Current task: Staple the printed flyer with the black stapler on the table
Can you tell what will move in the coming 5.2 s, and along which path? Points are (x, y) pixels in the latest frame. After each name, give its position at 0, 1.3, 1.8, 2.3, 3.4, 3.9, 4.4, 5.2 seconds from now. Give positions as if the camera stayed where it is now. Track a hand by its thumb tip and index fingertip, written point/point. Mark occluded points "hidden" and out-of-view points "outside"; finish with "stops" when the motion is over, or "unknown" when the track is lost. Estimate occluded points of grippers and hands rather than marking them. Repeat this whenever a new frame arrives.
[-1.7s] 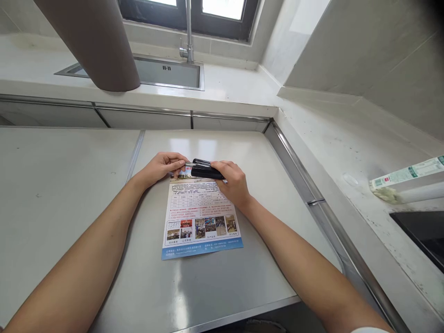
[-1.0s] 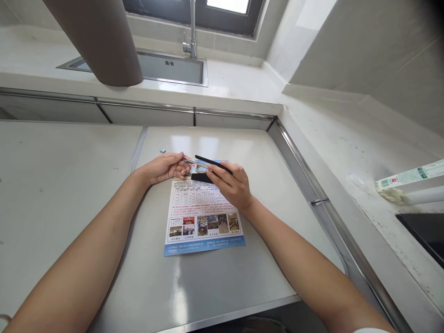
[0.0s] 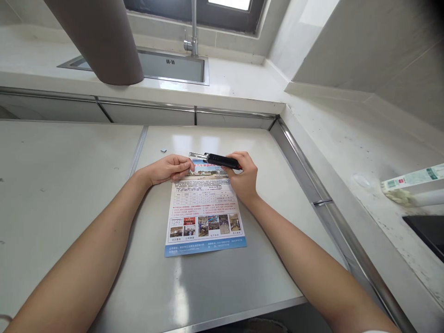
small strip of staples: hidden (192, 171) (188, 176) (188, 176) hidden hidden hidden (259, 152)
left hand: (191, 165)/(192, 172) (190, 174)/(189, 172) (191, 180)/(189, 176) (188, 181)/(185, 177) (190, 177)/(185, 176) (190, 176)/(187, 177) (173, 142)/(172, 153) (170, 152)/(174, 150)
right hand: (227, 165)/(225, 159) (217, 169)/(219, 161) (202, 191)/(187, 187) (204, 188)/(185, 180) (207, 188)/(184, 180) (208, 188)/(183, 181) (212, 182)/(197, 163) (251, 159)/(256, 149)

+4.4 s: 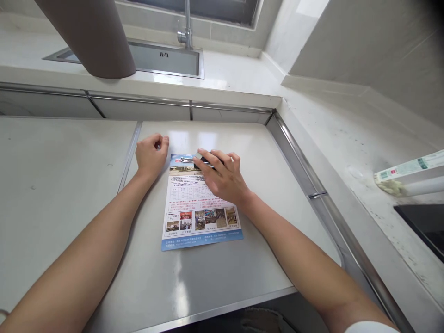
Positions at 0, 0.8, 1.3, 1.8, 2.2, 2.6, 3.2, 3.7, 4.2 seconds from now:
black stapler: (210, 161) (210, 161) (210, 161) (210, 160) (213, 159) (214, 159) (224, 156) (214, 168) (229, 150)
left hand: (168, 137)/(167, 149) (165, 148)/(170, 146) (166, 144)/(170, 143) (184, 153)/(185, 151) (190, 163)/(191, 160) (191, 162)/(190, 161) (189, 159)/(191, 157) (199, 172)/(196, 165) (194, 159)/(197, 155)
right hand: (208, 177)/(193, 158) (247, 154)/(253, 144) (240, 152)/(237, 144) (215, 165)/(211, 153) (216, 165)/(211, 155) (216, 165)/(212, 156) (226, 159)/(222, 151) (216, 169)/(210, 160) (234, 153)/(233, 142)

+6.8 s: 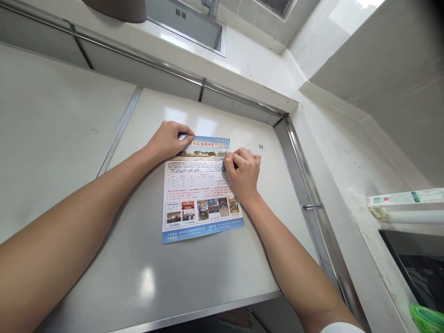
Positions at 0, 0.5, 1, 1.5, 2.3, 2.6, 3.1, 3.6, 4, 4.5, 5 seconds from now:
black stapler: (228, 166) (228, 165) (228, 166) (228, 165) (244, 164) (241, 161) (255, 148) (194, 169) (209, 172) (258, 177) (258, 179)
printed flyer: (202, 188) (201, 188) (203, 189) (202, 188) (202, 189) (200, 190) (200, 190) (199, 192) (214, 194) (258, 194) (258, 193)
left hand: (192, 139)/(197, 139) (192, 140)/(196, 140) (192, 140)/(197, 140) (192, 139)/(197, 140) (193, 140)/(197, 141) (194, 139)/(197, 140) (194, 141)/(195, 138) (189, 130)/(193, 133) (187, 127)/(192, 133) (183, 131)/(190, 137) (82, 134)/(91, 126)
right hand: (230, 154)/(229, 168) (231, 153)/(229, 166) (231, 153)/(228, 166) (227, 154)/(224, 164) (221, 156)/(219, 149) (228, 158)/(236, 146) (249, 149)/(257, 150) (191, 173)/(200, 172) (209, 179)/(214, 174) (256, 182)/(257, 177) (257, 184)/(257, 175)

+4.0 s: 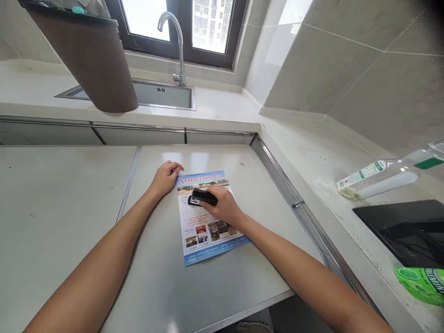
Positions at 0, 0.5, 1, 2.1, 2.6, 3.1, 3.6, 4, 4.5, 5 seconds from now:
black stapler: (203, 198) (244, 191) (245, 193) (250, 196) (247, 194) (230, 195) (163, 210) (159, 216) stops
printed flyer: (210, 215) (248, 206) (248, 205) (252, 207) (252, 207) (233, 208) (167, 226) (165, 232) stops
left hand: (179, 168)/(183, 171) (176, 171)/(183, 173) (105, 194)/(110, 186) (93, 216)/(80, 206) (94, 215)/(81, 206) (93, 215)/(80, 207) (93, 216)/(80, 207) (93, 216)/(80, 207) (92, 217)/(79, 208) (91, 218)/(83, 211)
right hand: (202, 204)/(205, 198) (242, 196)/(243, 191) (244, 197)/(243, 190) (257, 191)/(249, 183) (240, 176)/(237, 166) (222, 178)/(218, 167) (160, 187)/(158, 172) (197, 172)/(195, 179) (242, 192)/(240, 197) (242, 191)/(240, 197)

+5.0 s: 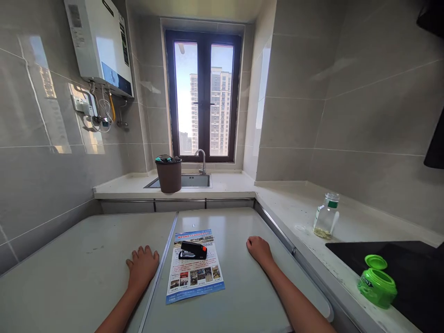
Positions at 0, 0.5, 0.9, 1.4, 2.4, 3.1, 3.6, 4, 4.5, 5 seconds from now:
black stapler: (193, 251) (193, 251) (193, 251) (197, 250) (218, 250) (219, 251) (219, 251) (218, 251) (218, 246) (214, 248)
left hand: (153, 254)/(147, 251) (154, 250)/(150, 250) (158, 248)/(156, 263) (159, 250)/(157, 265) (197, 257)/(202, 253) (204, 258)/(208, 251) (207, 258)/(209, 253) (206, 256)/(207, 254) (205, 246)/(204, 242) (195, 239)/(200, 241)
right hand: (250, 241)/(249, 247) (251, 241)/(253, 250) (230, 247)/(235, 254) (200, 258)/(200, 250) (221, 253)/(218, 242) (231, 237)/(230, 247) (233, 240)/(236, 250) (225, 239)/(228, 244) (219, 251)/(218, 242) (219, 251)/(209, 250)

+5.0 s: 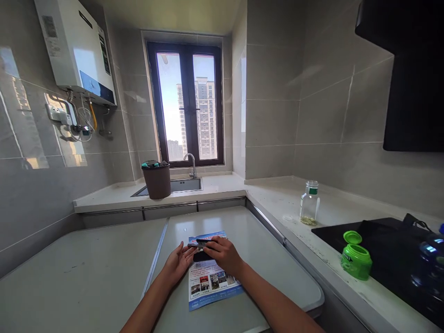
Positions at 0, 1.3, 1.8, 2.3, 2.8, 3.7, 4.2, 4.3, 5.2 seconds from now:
black stapler: (205, 248) (210, 253) (211, 254) (211, 254) (211, 254) (211, 254) (212, 257) stops
left hand: (187, 242)/(192, 243) (191, 241)/(193, 250) (202, 255)/(203, 261) (190, 242)/(191, 251) (188, 241)/(187, 252) (187, 242)/(186, 254) (180, 248)/(182, 250) (181, 245)/(183, 246) (178, 255)/(178, 258)
right hand: (211, 250)/(201, 251) (210, 260)/(211, 253) (204, 261)/(201, 255) (227, 233)/(223, 234) (240, 236)/(236, 232) (232, 234)/(224, 228) (225, 253)/(215, 249) stops

